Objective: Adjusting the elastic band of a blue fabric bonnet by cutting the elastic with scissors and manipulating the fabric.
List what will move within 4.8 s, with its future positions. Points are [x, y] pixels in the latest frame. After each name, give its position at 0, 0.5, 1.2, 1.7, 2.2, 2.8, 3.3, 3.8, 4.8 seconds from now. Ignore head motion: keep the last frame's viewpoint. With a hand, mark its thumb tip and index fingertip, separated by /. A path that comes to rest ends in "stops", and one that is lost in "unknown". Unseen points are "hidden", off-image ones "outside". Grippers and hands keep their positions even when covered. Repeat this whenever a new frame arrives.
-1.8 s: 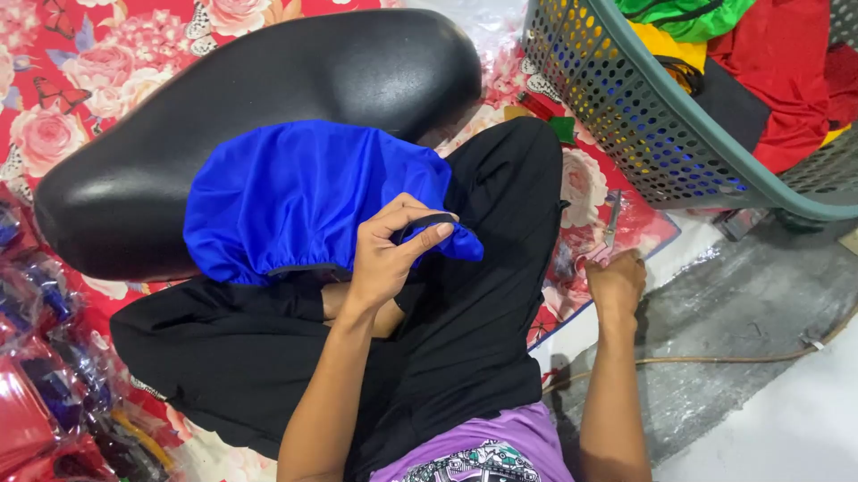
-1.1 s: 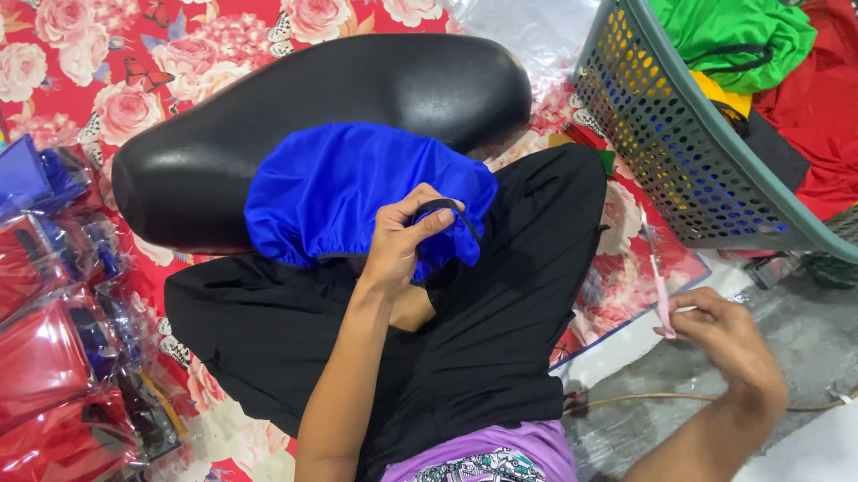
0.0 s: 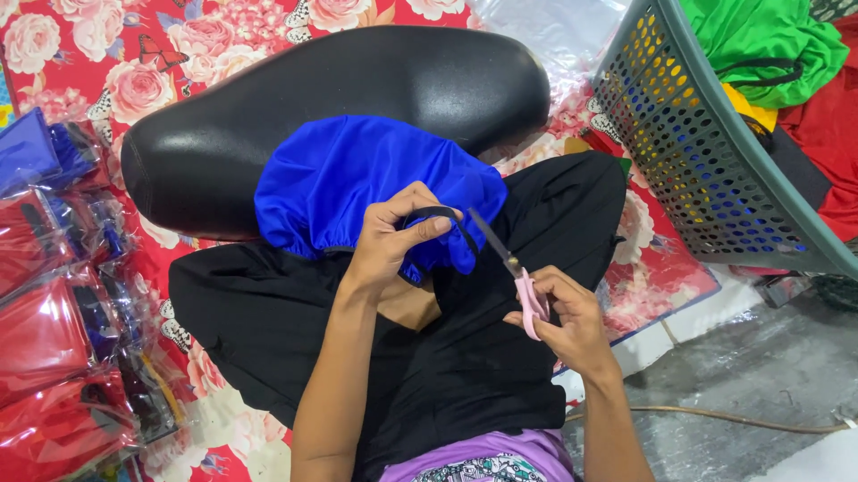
pink-handled scissors: [517, 272] [514, 273] [513, 271] [512, 271] [512, 270] [513, 269] [513, 266] [523, 265] [554, 205]
left hand: [455, 222]/[454, 221] [453, 218]/[457, 210] [454, 215]/[456, 210] [453, 215]/[454, 215] [454, 214]/[454, 218] [456, 213]/[456, 218] [455, 214]/[455, 219] [456, 218]/[455, 220] [510, 239]/[510, 237]
right hand: [507, 318]/[525, 309] [512, 317]/[527, 309] [514, 313]/[523, 306] [514, 310]/[524, 304] [511, 314]/[524, 306] [514, 310]/[527, 304] [513, 309]/[529, 304] [514, 311]/[534, 305] [513, 251]/[536, 253]

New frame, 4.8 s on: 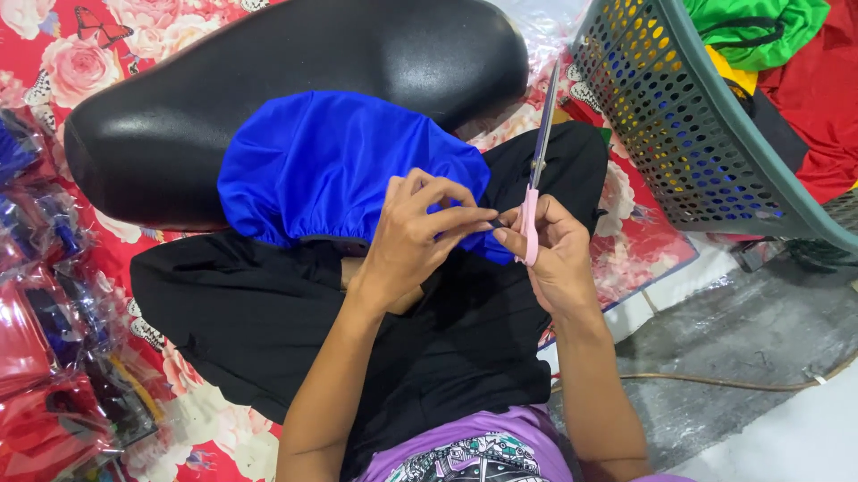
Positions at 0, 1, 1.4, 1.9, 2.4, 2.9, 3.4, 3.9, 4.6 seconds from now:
blue fabric bonnet with black elastic: [349, 167] [349, 167] [345, 170] [338, 170] [332, 172] [332, 172] [332, 170] [329, 168] [325, 168]
pink-handled scissors: [534, 181] [532, 179] [532, 177] [536, 203] [512, 243] [518, 242] [526, 236] [532, 236] [493, 264]
left hand: [489, 219]/[488, 217] [485, 215]/[488, 208] [482, 211]/[484, 211] [460, 186]/[464, 188] [432, 187]/[436, 190] [433, 187]/[437, 190] [434, 182]/[436, 185] [450, 170]/[453, 170] [445, 167]/[450, 164]
right hand: [492, 231]/[516, 232] [490, 233]/[511, 230] [488, 232]/[512, 229] [502, 254]/[528, 249] [515, 291]/[535, 281] [528, 284]/[540, 277] [536, 283]/[544, 273] [545, 282]/[555, 269] [507, 313]/[514, 306]

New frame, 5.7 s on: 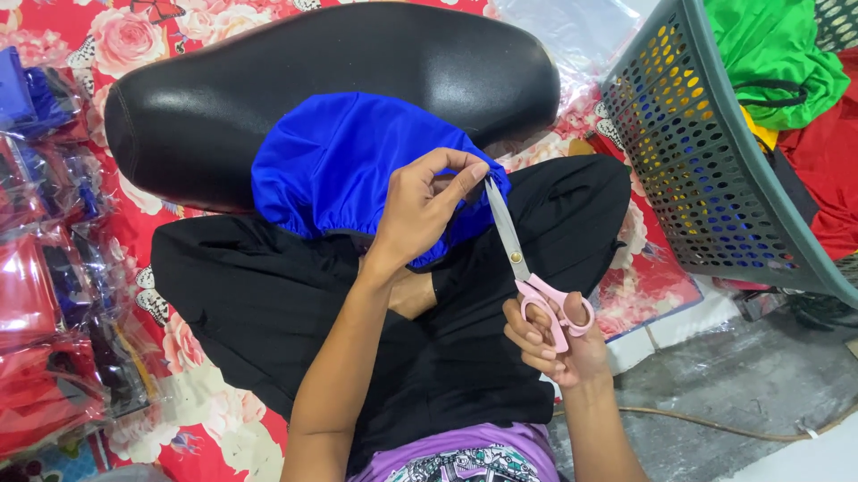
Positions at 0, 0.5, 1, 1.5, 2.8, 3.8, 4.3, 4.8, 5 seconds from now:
right hand: [580, 286]/[546, 321] [579, 285]/[545, 319] [564, 292]/[537, 323] [570, 298]/[529, 329] [564, 289]/[536, 319] [548, 301]/[523, 326] [545, 304]/[527, 323] [536, 297]/[523, 313] [527, 299]/[522, 310]

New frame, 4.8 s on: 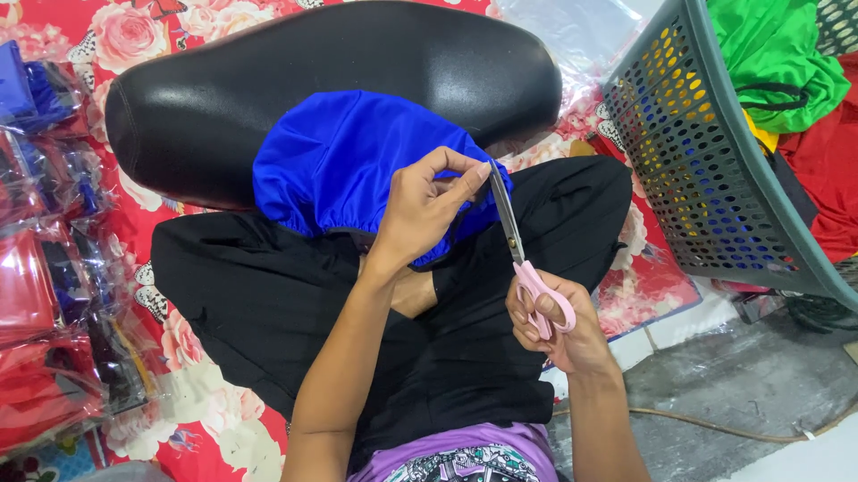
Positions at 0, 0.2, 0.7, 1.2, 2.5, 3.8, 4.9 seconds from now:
blue fabric bonnet with black elastic: [373, 163] [372, 164] [370, 164] [373, 164] [393, 165] [381, 164] [379, 163]
pink-handled scissors: [517, 256] [517, 255] [517, 255] [552, 259] [558, 177] [509, 280] [512, 267]
left hand: [484, 175]/[483, 174] [484, 177]/[482, 176] [484, 170]/[482, 170] [481, 167]/[481, 168] [503, 209]/[504, 205] [476, 179]/[477, 177] [486, 177]/[487, 173]
right hand: [538, 296]/[525, 311] [529, 297]/[524, 309] [524, 299]/[528, 309] [566, 304]/[554, 315] [502, 212]/[532, 227] [506, 332]/[518, 331] [530, 311]/[515, 326]

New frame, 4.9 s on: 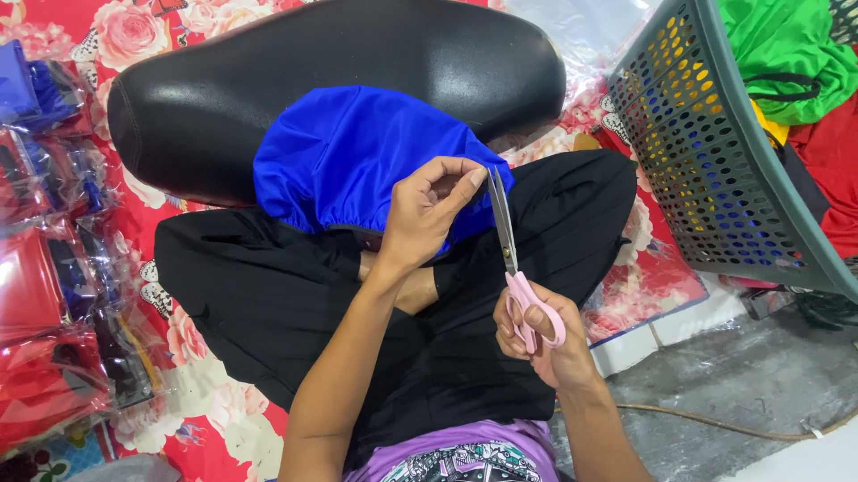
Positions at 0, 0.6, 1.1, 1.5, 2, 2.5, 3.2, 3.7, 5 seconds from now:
blue fabric bonnet with black elastic: [375, 159] [376, 159] [378, 158] [378, 160] [389, 164] [396, 170] [391, 173] [383, 172] [374, 172]
pink-handled scissors: [511, 264] [514, 261] [512, 263] [539, 261] [525, 168] [550, 167] [523, 175] [507, 195] [507, 191]
left hand: [484, 173]/[485, 168] [485, 173]/[486, 166] [487, 170]/[488, 161] [480, 168]/[481, 162] [469, 175]/[469, 173] [329, 191]/[344, 221] [236, 401]/[222, 380] [465, 248]/[450, 227] [448, 242]/[443, 231]
right hand: [528, 308]/[514, 323] [529, 305]/[515, 322] [521, 307]/[508, 318] [530, 314]/[531, 318] [484, 215]/[516, 218] [501, 211]/[538, 224] [485, 226]/[532, 238] [461, 244]/[500, 256] [450, 230]/[491, 256]

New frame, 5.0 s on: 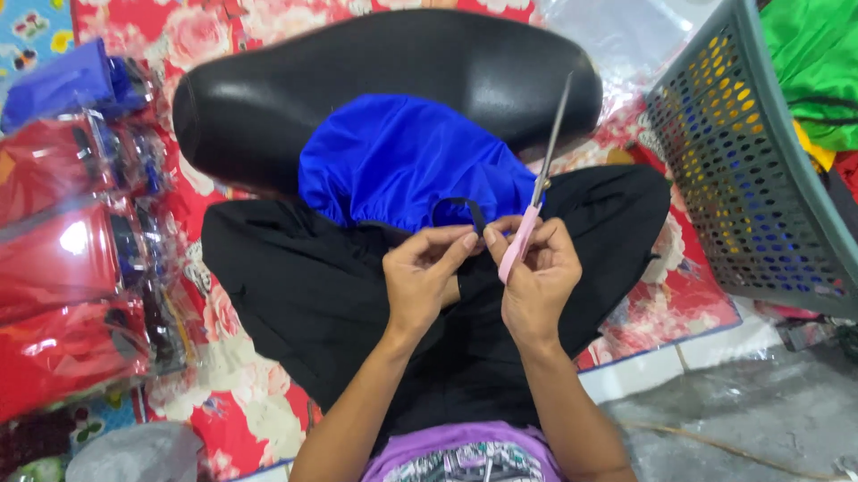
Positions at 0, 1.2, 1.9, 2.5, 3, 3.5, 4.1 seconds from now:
pink-handled scissors: [539, 191] [492, 296] [488, 291] [491, 289] [488, 290] [488, 289] [606, 241]
left hand: [477, 238]/[473, 227] [425, 231]/[426, 227] [428, 231]/[428, 228] [430, 231]/[431, 228] [433, 232]/[433, 231] [434, 234]/[434, 230] [270, 276]/[262, 287]
right hand: [481, 225]/[518, 253] [509, 355]/[516, 341] [502, 349]/[511, 335] [504, 344]/[515, 332] [505, 346]/[511, 335] [505, 340]/[511, 335] [591, 282]/[596, 269]

